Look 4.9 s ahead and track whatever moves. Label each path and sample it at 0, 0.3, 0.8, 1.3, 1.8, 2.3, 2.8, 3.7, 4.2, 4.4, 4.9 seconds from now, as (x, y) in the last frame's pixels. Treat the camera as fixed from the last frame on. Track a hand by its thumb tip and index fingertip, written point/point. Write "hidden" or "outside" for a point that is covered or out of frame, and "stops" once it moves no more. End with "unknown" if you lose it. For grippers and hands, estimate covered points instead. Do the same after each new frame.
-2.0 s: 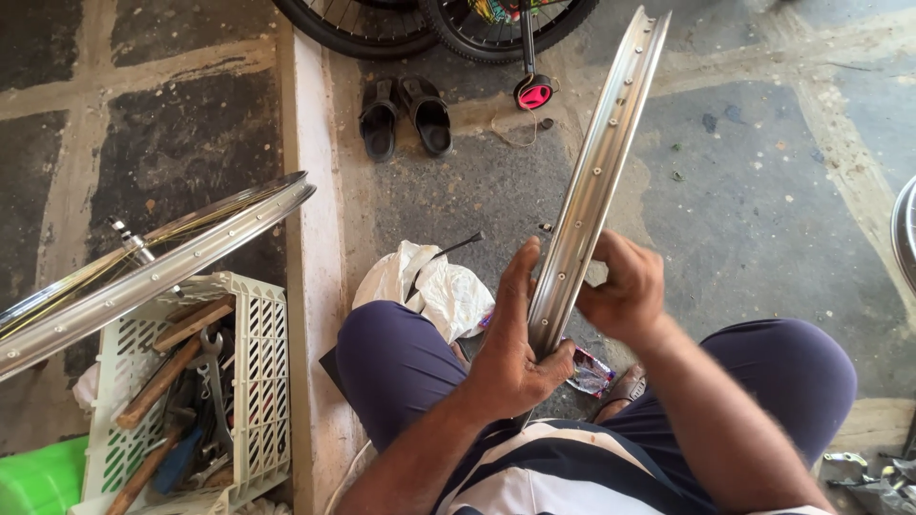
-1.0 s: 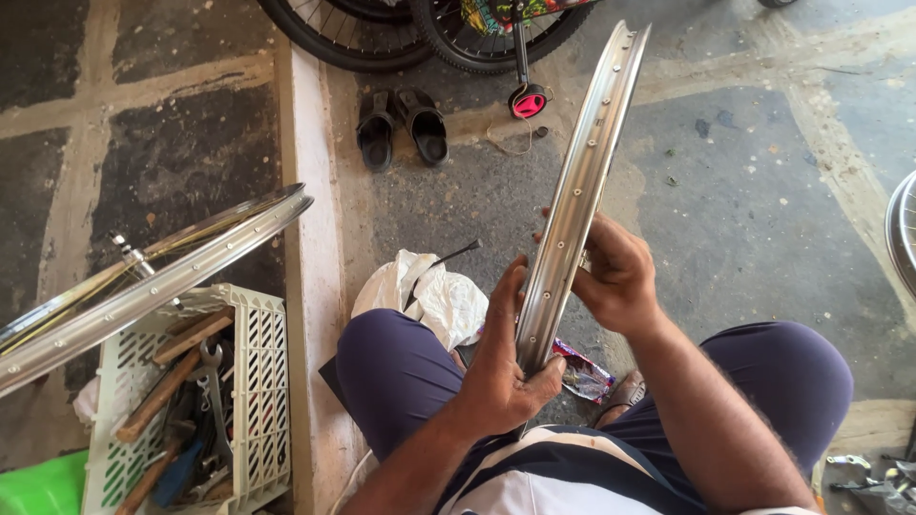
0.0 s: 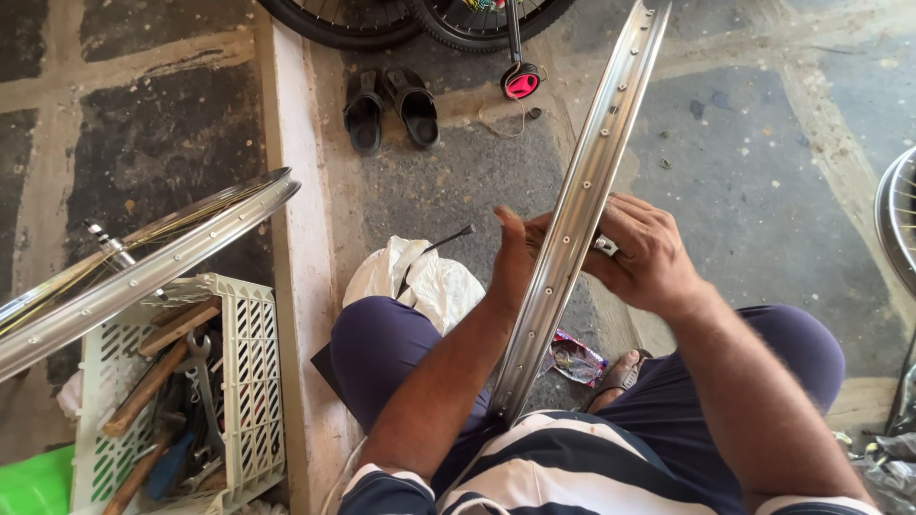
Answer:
silver spoked bicycle wheel: (578, 212) (579, 212) (577, 210) (615, 197) (602, 211) (620, 200) (560, 206) (586, 195) (610, 193) (637, 185) (588, 197)
small metal spoke key: (605, 246) (592, 255) (608, 256) (624, 257) (607, 250) (591, 243) (575, 237) hidden hidden hidden hidden
left hand: (500, 214)/(590, 222) (500, 211)/(582, 230) (543, 237)/(572, 242) (548, 371)/(542, 274) (562, 378)/(553, 283) (573, 370)/(569, 277) (556, 314)/(535, 218) (567, 335)/(515, 220) (594, 343)/(547, 235) (582, 356)/(564, 263) (573, 334)/(543, 224)
right hand: (567, 252)/(574, 218) (562, 231)/(588, 246) (569, 248)/(579, 239) (590, 232)/(605, 231) (598, 233)/(592, 209) (611, 230)/(612, 208) (582, 236)/(574, 213) (587, 258)/(559, 219) (577, 235)/(593, 214) (618, 225)/(599, 210) (580, 267)/(577, 249)

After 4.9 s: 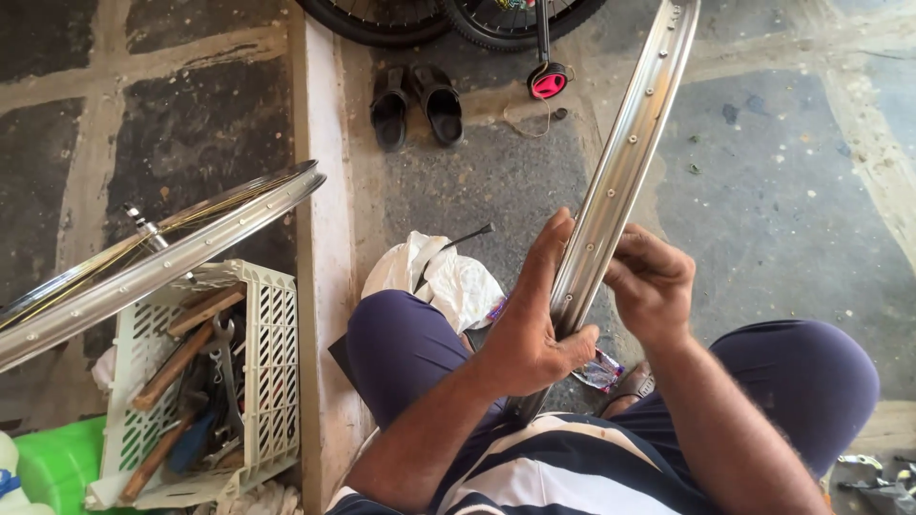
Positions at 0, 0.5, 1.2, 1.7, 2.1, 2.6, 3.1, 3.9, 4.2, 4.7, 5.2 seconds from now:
silver spoked bicycle wheel: (613, 193) (611, 191) (614, 199) (601, 188) (599, 189) (593, 193) (605, 209) (602, 214) (624, 213) (620, 193) (642, 196)
small metal spoke key: hidden hidden hidden hidden hidden (615, 229) (623, 244) (635, 243) (643, 243) (667, 204) hidden
left hand: (590, 333)/(564, 219) (596, 329)/(546, 221) (583, 346)/(572, 249) (570, 340)/(545, 223) (575, 334)/(543, 217) (585, 314)/(557, 199) (590, 323)/(554, 212) (535, 215)/(604, 217) (519, 236)/(580, 216) (578, 351)/(568, 253) (611, 334)/(571, 223)
right hand: (601, 265)/(599, 247) (580, 236)/(615, 241) (639, 184)/(639, 170) (585, 268)/(573, 247) (572, 253)/(585, 246) (599, 233)/(603, 215) (593, 223)/(607, 202) (589, 252)/(591, 213) (589, 224)/(617, 219) (662, 216)/(668, 198) (647, 229)/(635, 224)

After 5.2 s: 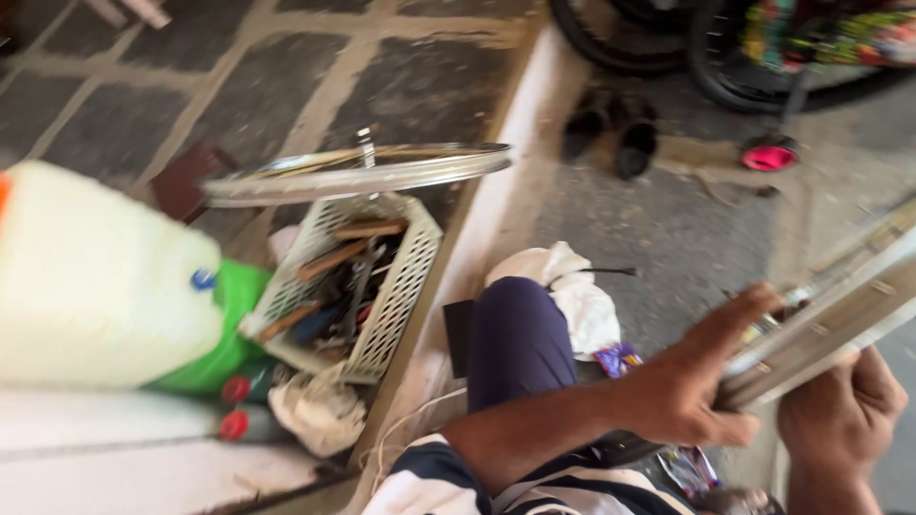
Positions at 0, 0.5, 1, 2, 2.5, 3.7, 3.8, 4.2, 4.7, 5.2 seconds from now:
silver spoked bicycle wheel: (844, 312) (794, 336) (791, 346) (762, 364) (770, 333) (803, 297) (799, 297) (780, 285) (782, 304) (792, 320)
small metal spoke key: hidden hidden hidden hidden (783, 378) hidden hidden (767, 333) hidden hidden
left hand: (748, 427)/(756, 302) (741, 440)/(735, 308) (773, 457)/(780, 320) (750, 338)/(777, 343) (687, 467)/(699, 371) (706, 434)/(703, 307) (706, 435)/(700, 310) (684, 451)/(692, 337) (708, 431)/(721, 306) (703, 330)/(746, 326)
right hand: (825, 350)/(812, 339) (793, 353)/(767, 300) (795, 342)/(783, 321) (767, 380)/(761, 332) (751, 358)/(766, 336) (709, 332)/(761, 351) (713, 340)/(756, 349) (768, 349)/(766, 338) (752, 352)/(753, 333) (734, 338)/(777, 324)

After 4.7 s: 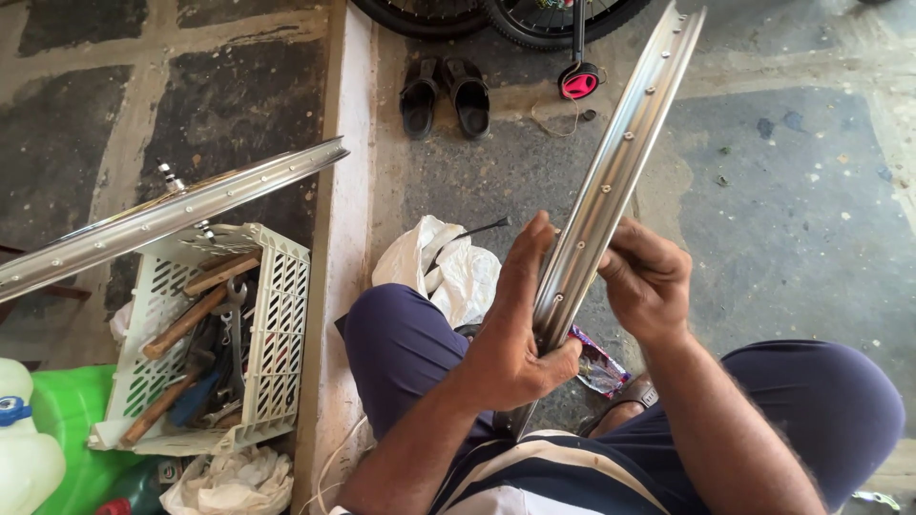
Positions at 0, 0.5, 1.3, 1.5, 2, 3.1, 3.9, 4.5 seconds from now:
silver spoked bicycle wheel: (601, 203) (615, 215) (608, 218) (624, 219) (619, 217) (640, 195) (626, 207) (638, 195)
left hand: (573, 349)/(544, 225) (544, 252)/(587, 233) (535, 223)/(598, 245) (514, 217)/(615, 248) (566, 256)/(601, 246) (588, 366)/(582, 260) (582, 359)/(556, 228) (582, 378)/(572, 264)
right hand: (595, 257)/(591, 238) (573, 251)/(600, 225) (587, 272)/(589, 234) (579, 241)/(612, 247) (601, 275)/(611, 240) (647, 210)/(646, 199) (611, 271)/(603, 221) (640, 236)/(631, 226)

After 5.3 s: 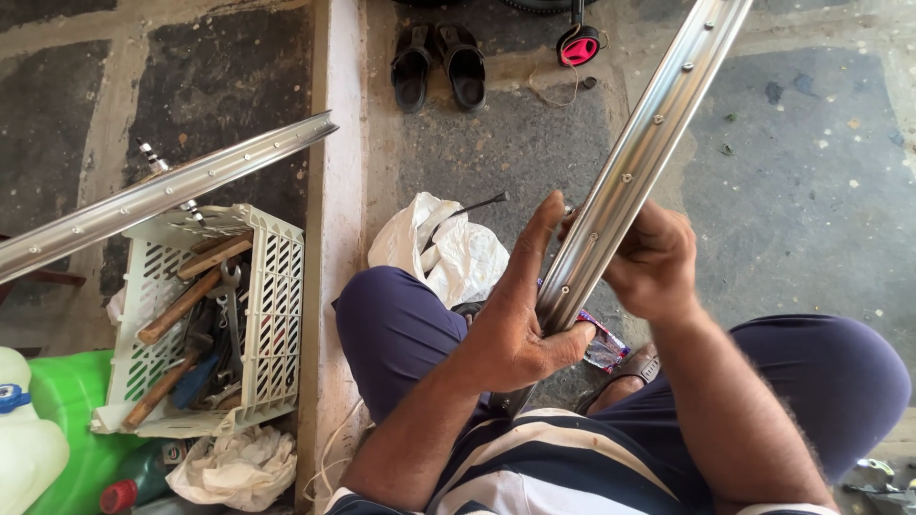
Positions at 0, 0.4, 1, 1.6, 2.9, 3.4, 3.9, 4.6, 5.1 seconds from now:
silver spoked bicycle wheel: (623, 186) (639, 195) (616, 181) (616, 177) (642, 171) (653, 170) (650, 171) (650, 176) (643, 173)
left hand: (584, 334)/(548, 201) (572, 380)/(558, 266) (572, 353)/(548, 228) (569, 353)/(532, 228) (576, 358)/(530, 237) (578, 362)/(537, 238) stops
right hand: (583, 242)/(583, 208) (626, 218)/(613, 206) (620, 233)/(604, 209) (590, 252)/(577, 212) (566, 251)/(566, 228) (576, 219)/(617, 233) (608, 259)/(597, 222) (584, 262)/(574, 237) (591, 249)/(604, 217)

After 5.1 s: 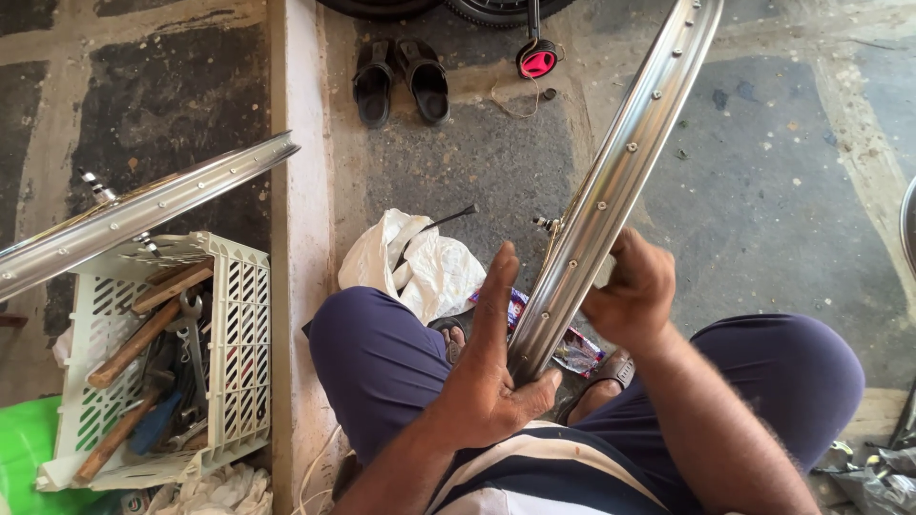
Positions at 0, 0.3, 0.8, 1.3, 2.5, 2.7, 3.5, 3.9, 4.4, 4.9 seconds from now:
silver spoked bicycle wheel: (608, 193) (616, 196) (631, 201) (617, 205) (615, 199) (604, 190) (603, 201) (602, 208) (595, 202) (581, 212)
small metal spoke key: hidden hidden hidden hidden hidden (648, 218) hidden hidden (647, 197) hidden
left hand: (553, 383)/(509, 264) (557, 385)/(514, 265) (561, 386)/(522, 264) (562, 396)/(535, 282) (552, 388)/(547, 301) (554, 368)/(547, 277) (565, 349)/(532, 227) (567, 363)/(531, 242) (549, 381)/(537, 283) (559, 360)/(517, 241)
right hand: (563, 266)/(574, 235) (600, 269)/(588, 238) (560, 249)/(596, 263) (599, 253)/(610, 242) (634, 230)/(641, 211) (655, 244)/(660, 226) (594, 261)/(581, 230) (584, 268)/(578, 236) (639, 228)/(653, 211) (579, 268)/(563, 242)

